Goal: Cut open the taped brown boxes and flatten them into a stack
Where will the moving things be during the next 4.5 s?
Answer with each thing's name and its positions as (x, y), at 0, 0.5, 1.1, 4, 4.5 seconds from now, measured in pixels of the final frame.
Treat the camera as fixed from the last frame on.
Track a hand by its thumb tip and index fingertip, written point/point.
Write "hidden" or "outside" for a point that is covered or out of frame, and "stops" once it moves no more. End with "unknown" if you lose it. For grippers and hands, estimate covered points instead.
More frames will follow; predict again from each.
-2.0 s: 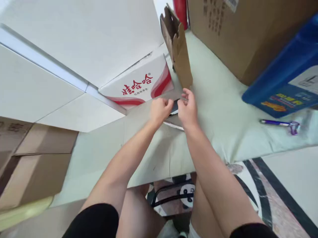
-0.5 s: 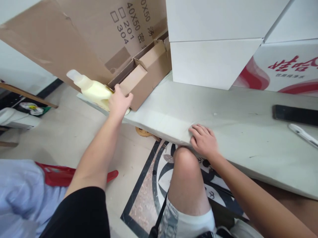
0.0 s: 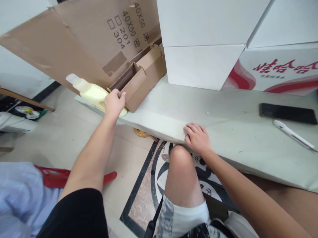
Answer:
brown cardboard box: (129, 87) (163, 79) (314, 160) (269, 159) (270, 159)
left hand: (124, 94)/(120, 98) (148, 106)/(138, 112) (260, 164)/(237, 163) (259, 164)/(241, 154) (258, 162)/(242, 147)
right hand: (187, 135)/(183, 129) (216, 149)/(210, 141) outside (317, 199)/outside outside

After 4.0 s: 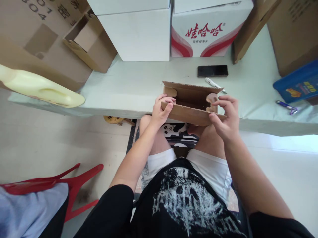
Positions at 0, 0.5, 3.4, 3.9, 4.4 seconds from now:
left hand: (173, 104)/(173, 106) (176, 104)/(174, 101) (164, 97)/(170, 102) unknown
right hand: (206, 115)/(208, 104) (208, 113)/(210, 102) (202, 139)/(207, 123) (207, 107)/(214, 94) (202, 102)/(207, 92)

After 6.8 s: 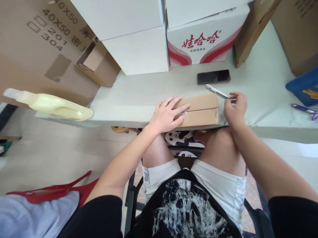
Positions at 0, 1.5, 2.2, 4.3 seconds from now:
white utility knife: (219, 92) (208, 102) (207, 102) hidden
right hand: (226, 99)/(228, 93) (187, 106)/(193, 107) (191, 109)/(193, 109) (212, 111)/(216, 110)

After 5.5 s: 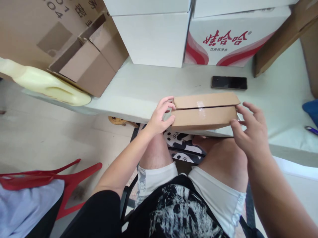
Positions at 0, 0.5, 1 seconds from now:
brown cardboard box: (204, 111) (208, 114) (208, 124)
left hand: (174, 117)/(174, 112) (172, 116)/(181, 114) (187, 128)/(184, 123)

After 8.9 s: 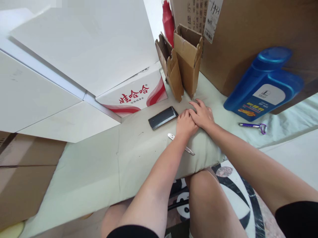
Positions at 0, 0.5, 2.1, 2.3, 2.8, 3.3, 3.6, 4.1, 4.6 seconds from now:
brown cardboard box: (22, 192) (22, 192) (22, 192) (22, 192) (22, 192) (25, 190) (39, 188) (109, 147) (138, 146)
left hand: (196, 119)/(193, 112) (199, 120)/(193, 113) (88, 170)/(98, 161) (70, 181)/(67, 184) (52, 206)/(53, 217) (51, 209)/(52, 219) (49, 204)/(53, 215) (115, 214)/(107, 228) (21, 211)/(50, 214)
right hand: (190, 109)/(188, 103) (188, 102)/(186, 96) (116, 169)/(111, 160) (118, 158)/(117, 148) (43, 187)/(35, 183) outside (10, 206)/(13, 202) (79, 171)/(85, 163) (145, 136)/(144, 132)

